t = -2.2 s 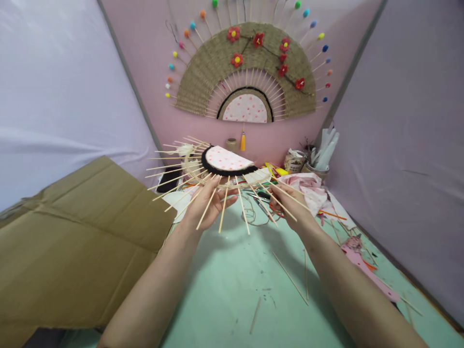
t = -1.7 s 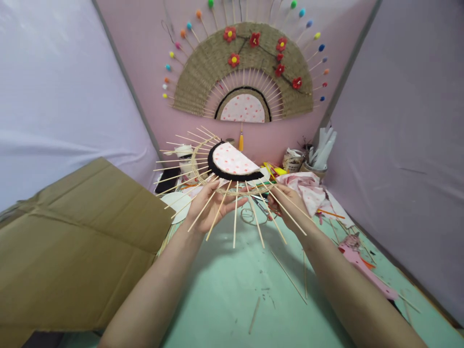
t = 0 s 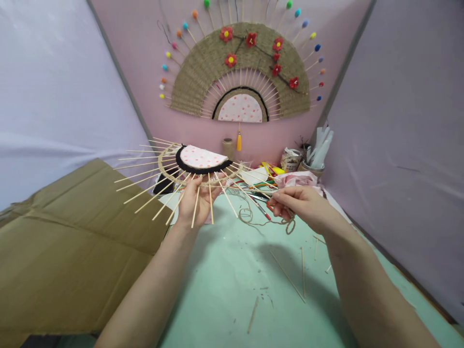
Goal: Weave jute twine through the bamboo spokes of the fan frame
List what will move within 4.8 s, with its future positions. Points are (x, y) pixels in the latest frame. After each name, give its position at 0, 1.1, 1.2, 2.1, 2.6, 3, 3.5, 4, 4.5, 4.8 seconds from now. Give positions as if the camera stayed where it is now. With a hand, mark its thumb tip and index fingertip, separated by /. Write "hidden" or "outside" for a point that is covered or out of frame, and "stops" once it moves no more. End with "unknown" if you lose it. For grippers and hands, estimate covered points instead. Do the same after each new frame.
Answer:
bamboo-spoke fan frame with pink semicircle hub: (200, 161) (241, 175) (242, 177) (261, 172) (254, 176) (231, 163) (227, 162) stops
strand of jute twine: (255, 218) (261, 219) (263, 220) (281, 219) (275, 224) (259, 224) (257, 221) (250, 217) (245, 235) (245, 242)
left hand: (205, 177)/(209, 164) (223, 186)/(234, 178) (223, 189)/(235, 180) (241, 204)/(253, 188) (245, 193)/(252, 181) (231, 184)/(231, 169) (226, 180)/(227, 169) stops
right hand: (270, 194)/(272, 207) (266, 191)/(271, 193) (268, 190)/(275, 193) (272, 178)/(285, 194) (262, 184)/(267, 196) (259, 195)/(257, 196) (267, 193)/(271, 201) (262, 230)/(266, 239) (243, 280)/(253, 295) (244, 299)/(249, 322)

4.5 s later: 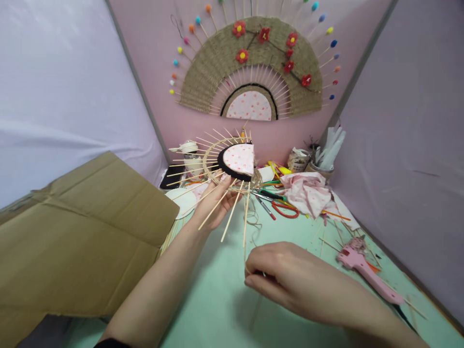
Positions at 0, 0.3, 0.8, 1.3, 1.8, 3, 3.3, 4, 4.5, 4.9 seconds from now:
bamboo-spoke fan frame with pink semicircle hub: (234, 160) (235, 160) (237, 159) (233, 157) (242, 159) (295, 167) stops
strand of jute twine: (252, 232) (253, 238) (273, 241) (261, 221) (263, 217) (273, 233) (267, 238) (233, 215) (227, 219) (229, 220)
left hand: (234, 177)/(232, 164) (236, 177)/(233, 164) (237, 178)/(236, 167) (230, 175)/(229, 162) (239, 180)/(236, 163) (269, 225)/(285, 229) (260, 220)/(256, 231) (229, 203)/(231, 215) (214, 208)/(208, 226) (209, 216)/(214, 231)
right hand: (250, 276)/(259, 291) (252, 294)/(256, 316) (303, 179)/(309, 185) (267, 217)/(269, 226) (261, 237)/(251, 225) (295, 170)/(292, 170) (296, 170)/(293, 170) (300, 169)/(300, 167) (298, 170)/(297, 168) (296, 171)/(296, 170)

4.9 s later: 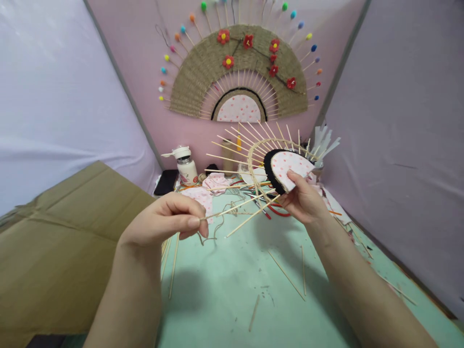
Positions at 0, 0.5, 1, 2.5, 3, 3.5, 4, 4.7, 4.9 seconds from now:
bamboo-spoke fan frame with pink semicircle hub: (285, 167) (285, 167) (285, 167) (266, 175) (279, 171) (278, 171) (275, 172) (276, 173) (280, 171)
strand of jute twine: (218, 224) (216, 226) (215, 225) (233, 239) (237, 238) (226, 242) (228, 239) (218, 217) (216, 210)
left hand: (198, 222)/(204, 236) (202, 223)/(183, 241) (198, 217)/(188, 230) (252, 199)/(248, 212) (243, 212)/(246, 188) (251, 208)/(244, 211) (249, 206)/(242, 210) (212, 193)/(205, 200) (199, 186)/(195, 193)
right hand: (285, 172)/(285, 170) (286, 172)/(286, 170) (285, 172)/(284, 170) (268, 183)/(265, 180) (279, 174)/(276, 173) (278, 175)/(275, 173) (275, 177)/(274, 175) (277, 178)/(275, 176) (280, 177)/(280, 175)

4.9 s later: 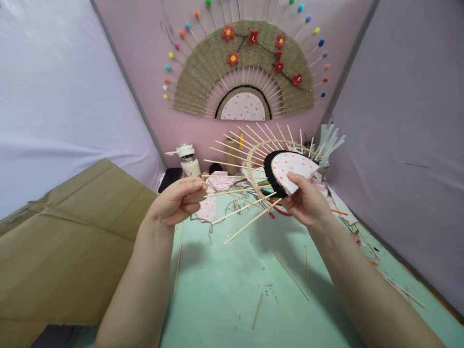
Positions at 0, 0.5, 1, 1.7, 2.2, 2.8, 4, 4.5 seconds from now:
bamboo-spoke fan frame with pink semicircle hub: (286, 169) (279, 172) (267, 177) (273, 176) (264, 180) (256, 182) (257, 188) (258, 188)
strand of jute twine: (221, 208) (215, 211) (221, 217) (228, 225) (233, 230) (234, 234) stops
left hand: (205, 184)/(200, 191) (201, 176)/(192, 184) (234, 185)/(225, 189) (240, 192)/(241, 190) (238, 183)/(243, 178) (228, 186)/(235, 177) (230, 180)/(229, 182) (232, 181)/(231, 184)
right hand: (286, 175)/(285, 174) (281, 178)/(280, 177) (272, 184)/(269, 180) (275, 180)/(273, 176) (267, 183)/(266, 184) (257, 209)/(259, 205) (248, 221)/(247, 212) (247, 220)/(243, 204)

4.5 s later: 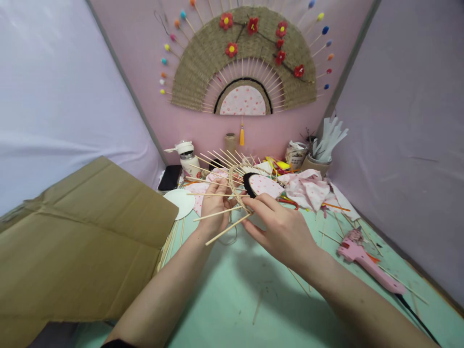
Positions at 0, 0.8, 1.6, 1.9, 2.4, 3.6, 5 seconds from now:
bamboo-spoke fan frame with pink semicircle hub: (257, 185) (254, 187) (273, 179) (268, 179) (275, 174) (283, 169) (270, 176)
strand of jute twine: (231, 234) (227, 222) (216, 224) (216, 224) (213, 222) (207, 202) hidden
left hand: (231, 178)/(229, 181) (227, 174)/(227, 176) (228, 183)/(226, 185) (230, 187)/(227, 194) (231, 190)/(224, 196) (194, 172)/(188, 178) unknown
right hand: (246, 218)/(242, 201) (262, 188)/(242, 193) (260, 201)/(235, 199) (268, 200)/(239, 204) (280, 204)/(247, 202) (291, 197)/(261, 189) (283, 208)/(248, 200)

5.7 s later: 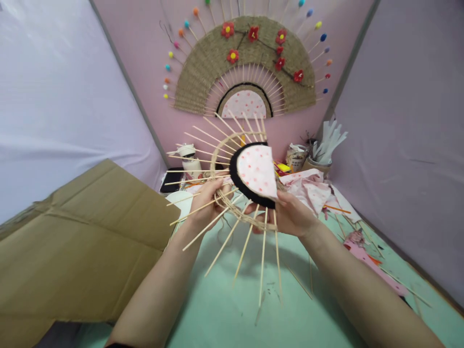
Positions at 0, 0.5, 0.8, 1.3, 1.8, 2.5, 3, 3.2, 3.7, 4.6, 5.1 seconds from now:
bamboo-spoke fan frame with pink semicircle hub: (251, 171) (249, 168) (260, 164) (273, 159) (280, 159) (272, 164) (250, 179) (249, 180) (250, 186) (252, 183) (263, 176)
strand of jute twine: (223, 227) (238, 231) (235, 228) (228, 216) (227, 210) (223, 209) (223, 212) (222, 214) (224, 214) (231, 215) (229, 210)
left hand: (228, 178)/(227, 185) (241, 187)/(243, 185) (257, 203)/(249, 175) (237, 189)/(234, 174) (218, 181)/(213, 173) (219, 177)/(213, 174) (226, 182)/(222, 177) (223, 180)/(224, 176) (208, 166)/(226, 174) (216, 188)/(232, 178) (225, 189)/(227, 179)
right hand: (272, 193)/(250, 199) (267, 181)/(259, 187) (273, 177)/(274, 187) (285, 170)/(286, 180) (289, 169)/(289, 178) (282, 173)/(284, 184) (264, 188)/(267, 197) (265, 190)/(266, 197) (264, 197)/(264, 191) (255, 204)/(265, 169) (263, 192)/(273, 170)

